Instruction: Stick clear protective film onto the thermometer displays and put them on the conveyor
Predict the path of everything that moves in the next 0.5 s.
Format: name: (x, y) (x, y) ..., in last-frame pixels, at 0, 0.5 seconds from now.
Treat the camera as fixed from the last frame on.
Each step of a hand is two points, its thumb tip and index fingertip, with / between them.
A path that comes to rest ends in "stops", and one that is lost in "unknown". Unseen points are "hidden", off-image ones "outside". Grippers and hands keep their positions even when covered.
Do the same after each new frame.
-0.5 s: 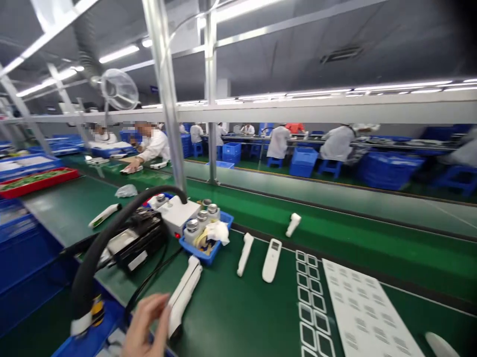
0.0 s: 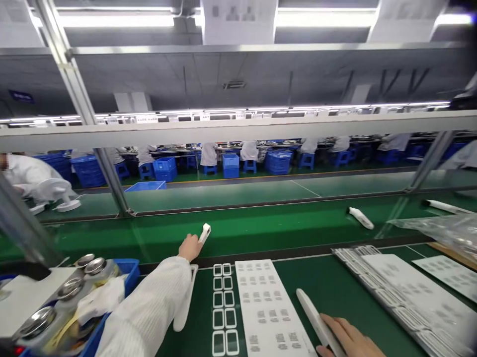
white thermometer: (203, 237) (266, 255)
white thermometer: (311, 331) (340, 325)
left hand: (202, 244)/(199, 243) (259, 266)/(261, 264)

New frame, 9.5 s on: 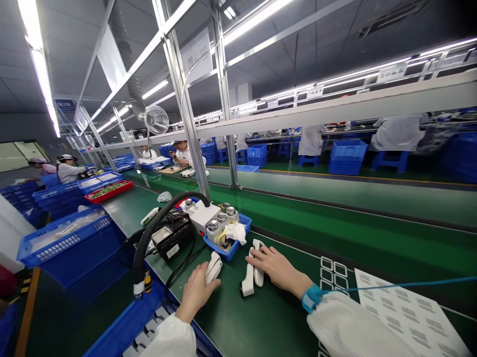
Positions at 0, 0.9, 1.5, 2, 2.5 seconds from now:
white thermometer: (249, 276) (259, 323) (270, 315) (270, 331) (269, 352)
white thermometer: (258, 263) (271, 293) (284, 295) (271, 286) (265, 281)
pair of white thermometers: (212, 272) (253, 284) (249, 290) stops
left hand: (213, 277)/(208, 263) (252, 284)/(251, 272) (274, 343)/(268, 330) unknown
right hand: (269, 266)/(248, 260) (274, 301)/(263, 298) (294, 295)/(281, 297) (279, 290)/(262, 279) (282, 318)/(293, 331)

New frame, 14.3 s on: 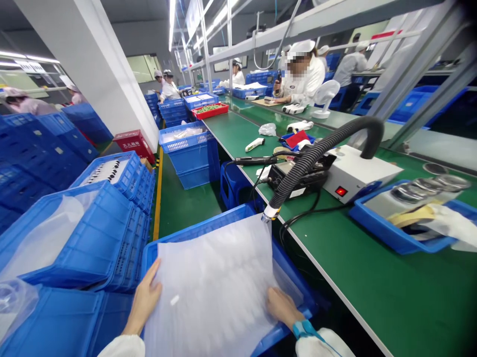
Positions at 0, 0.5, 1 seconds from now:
translucent white foam sheet: (212, 293) (215, 288) (217, 282)
left hand: (159, 284)/(162, 260) (157, 285)/(162, 274) (180, 323)/(193, 284)
right hand: (273, 300)/(266, 302) (282, 296)/(272, 291) (276, 296)/(274, 292)

